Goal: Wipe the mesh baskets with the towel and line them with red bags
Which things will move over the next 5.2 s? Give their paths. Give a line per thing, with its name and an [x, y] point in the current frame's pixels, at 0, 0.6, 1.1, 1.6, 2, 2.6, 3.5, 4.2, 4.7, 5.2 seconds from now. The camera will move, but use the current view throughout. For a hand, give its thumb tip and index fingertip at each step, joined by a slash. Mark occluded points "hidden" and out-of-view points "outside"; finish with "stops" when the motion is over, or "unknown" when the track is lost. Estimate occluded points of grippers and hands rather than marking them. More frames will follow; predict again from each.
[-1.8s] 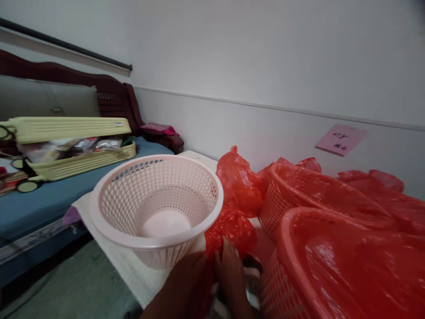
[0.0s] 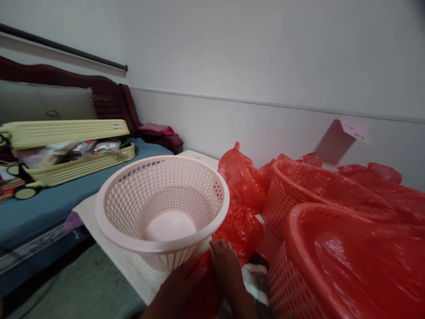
left hand: [204, 274]/[213, 259] [204, 296]/[214, 264] [189, 273]/[202, 259] [175, 272]/[187, 260] [204, 292]/[203, 257] [196, 268]/[203, 256] [201, 276]/[206, 278] [199, 285]/[204, 285] [214, 283]/[210, 293] [197, 251]/[198, 253]
right hand: [214, 249]/[208, 248] [223, 247]/[221, 248] [225, 245]/[225, 245] [232, 243]/[233, 232] [228, 243]/[229, 235] [225, 241]/[220, 231] [223, 242]/[224, 228] unknown

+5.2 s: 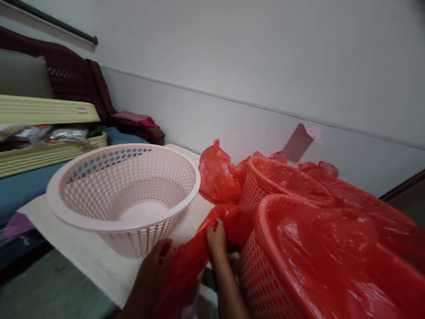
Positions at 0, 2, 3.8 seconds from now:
crumpled red plastic bag: [207, 239] [230, 233] [230, 233]
translucent red plastic bag: [219, 175] [206, 175] [192, 214]
left hand: [174, 245]/[176, 247] [166, 240]/[168, 240] [175, 265]/[174, 273]

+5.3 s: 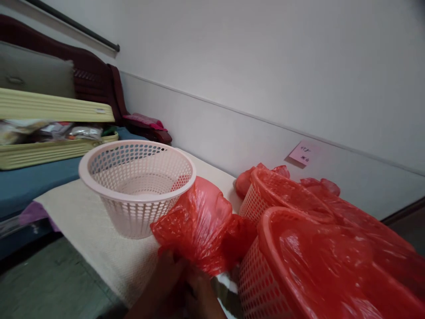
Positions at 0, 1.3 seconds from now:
left hand: [187, 252]/[185, 250] [182, 247]/[178, 242]
right hand: [188, 290]/[173, 284] [196, 256]/[187, 248]

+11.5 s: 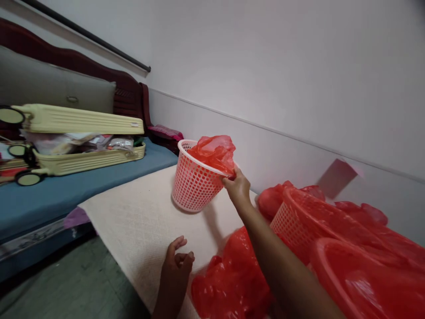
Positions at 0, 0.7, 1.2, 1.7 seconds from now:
pale pink mesh basket: [201, 177] [212, 170] [212, 165] [212, 165]
left hand: [189, 249]/[184, 239] [201, 247]/[196, 238] [214, 248]/[205, 244] [208, 245]/[205, 243]
right hand: [222, 176]/[226, 173] [221, 182]/[222, 176] [204, 192]/[203, 186] [203, 197]/[202, 189]

